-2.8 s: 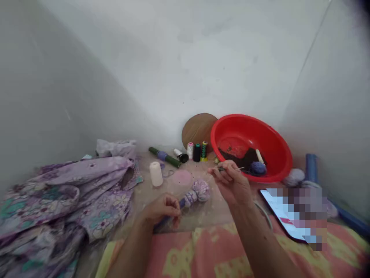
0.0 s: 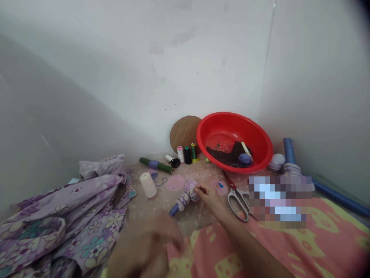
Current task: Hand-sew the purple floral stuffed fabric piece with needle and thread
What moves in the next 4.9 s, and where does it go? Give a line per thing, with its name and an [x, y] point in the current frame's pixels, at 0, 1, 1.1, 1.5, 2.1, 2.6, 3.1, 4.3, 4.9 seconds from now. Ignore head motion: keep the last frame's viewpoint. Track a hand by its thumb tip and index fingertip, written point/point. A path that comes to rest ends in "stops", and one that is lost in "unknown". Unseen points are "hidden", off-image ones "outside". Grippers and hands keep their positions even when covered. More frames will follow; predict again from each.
sewing needle with white thread: [197, 188] [188, 201] [188, 200] [186, 201] [185, 201] [185, 200] [185, 200] [190, 196] [204, 185]
left hand: [172, 251]/[185, 248] [182, 205]/[184, 203] [181, 204]/[183, 204] [181, 203]/[183, 204] [180, 203]/[183, 204] [180, 203]/[183, 205] [180, 203]/[183, 206] [183, 205]/[185, 204] [181, 198]/[182, 207]
right hand: [197, 190]/[195, 194] [189, 203]/[186, 206] [189, 203]/[186, 206] [187, 204]/[183, 203] [187, 206]/[182, 201] [188, 205]/[183, 201] [187, 204]/[184, 203] [191, 202]/[188, 197] [208, 191]/[203, 185]

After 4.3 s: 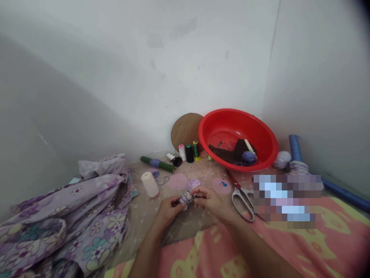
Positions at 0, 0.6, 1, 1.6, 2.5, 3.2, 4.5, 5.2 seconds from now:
sewing needle with white thread: [193, 195] [207, 184] [208, 187] [216, 175] hidden [239, 165] [201, 187] [223, 173]
left hand: [186, 205]/[188, 203] [184, 198]/[185, 206] [182, 195]/[183, 208] [193, 201]/[182, 205] [191, 206]/[185, 205] [196, 206]/[186, 205] [196, 205]/[185, 204] [200, 213]/[186, 205]
right hand: [194, 202]/[191, 196] [213, 190]/[206, 185] [214, 192]/[206, 188] [218, 178]/[216, 176] [188, 199]/[187, 201] [244, 163]/[244, 162] [202, 188]/[201, 190] [225, 175]/[222, 171]

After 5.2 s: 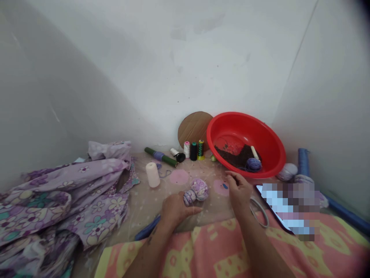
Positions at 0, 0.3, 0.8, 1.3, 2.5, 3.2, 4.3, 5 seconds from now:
purple floral stuffed fabric piece on a blue rod: [189, 198] [189, 198] [190, 197] [189, 198] [189, 196] [187, 195] [185, 192] [184, 192]
sewing needle with white thread: [227, 175] [195, 197] [203, 187] [217, 176] [248, 171] [221, 177] [191, 196] [189, 197]
left hand: [199, 209]/[185, 200] [198, 210]/[185, 200] [198, 209]/[187, 197] [191, 204]/[189, 193] [192, 202]/[187, 193] [189, 199]/[186, 192] [187, 197]/[183, 191] [186, 197]/[184, 193]
right hand: [229, 177]/[226, 173] [198, 197]/[196, 194] [203, 188]/[203, 194] [218, 177]/[217, 181] [251, 171]/[248, 174] [222, 177]/[221, 177] [193, 199]/[189, 195] [194, 201]/[188, 195]

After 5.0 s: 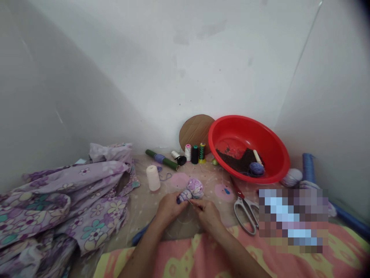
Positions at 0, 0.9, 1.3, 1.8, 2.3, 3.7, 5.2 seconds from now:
sewing needle with white thread: [190, 202] [191, 202] [191, 202] [191, 201] hidden [244, 176] [205, 189]
right hand: [195, 207]/[189, 200] [194, 206]/[190, 207] [193, 205]/[189, 205] [197, 207]/[191, 201] [190, 200]/[188, 197] [251, 174]/[252, 173] [206, 191]/[204, 192]

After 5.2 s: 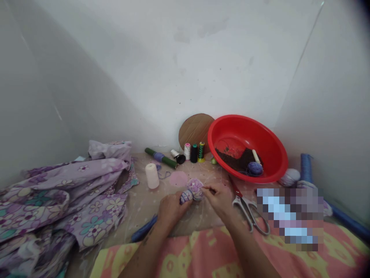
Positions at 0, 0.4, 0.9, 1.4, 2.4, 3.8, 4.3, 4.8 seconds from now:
sewing needle with white thread: [203, 188] [190, 196] [226, 176] [201, 187] [195, 193] [215, 181] [193, 198] [192, 201]
right hand: [204, 189]/[202, 190] [192, 198]/[189, 199] [228, 178]/[226, 177] [202, 189]/[199, 194] [196, 194]/[194, 198] [217, 184]/[214, 182] [196, 200]/[192, 202] [195, 203]/[189, 202]

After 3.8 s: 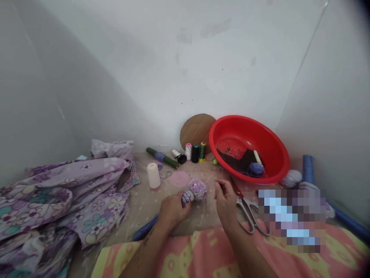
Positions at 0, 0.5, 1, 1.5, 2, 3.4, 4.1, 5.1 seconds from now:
sewing needle with white thread: [216, 181] [194, 198] [193, 201] [191, 200] [191, 200] [192, 198] hidden [236, 175]
right hand: [218, 184]/[215, 182] [197, 201]/[193, 202] [196, 203]/[191, 202] [196, 204]/[189, 199] [195, 204]/[189, 200] [195, 204]/[190, 196] [189, 192]/[187, 194] [237, 176]/[234, 174]

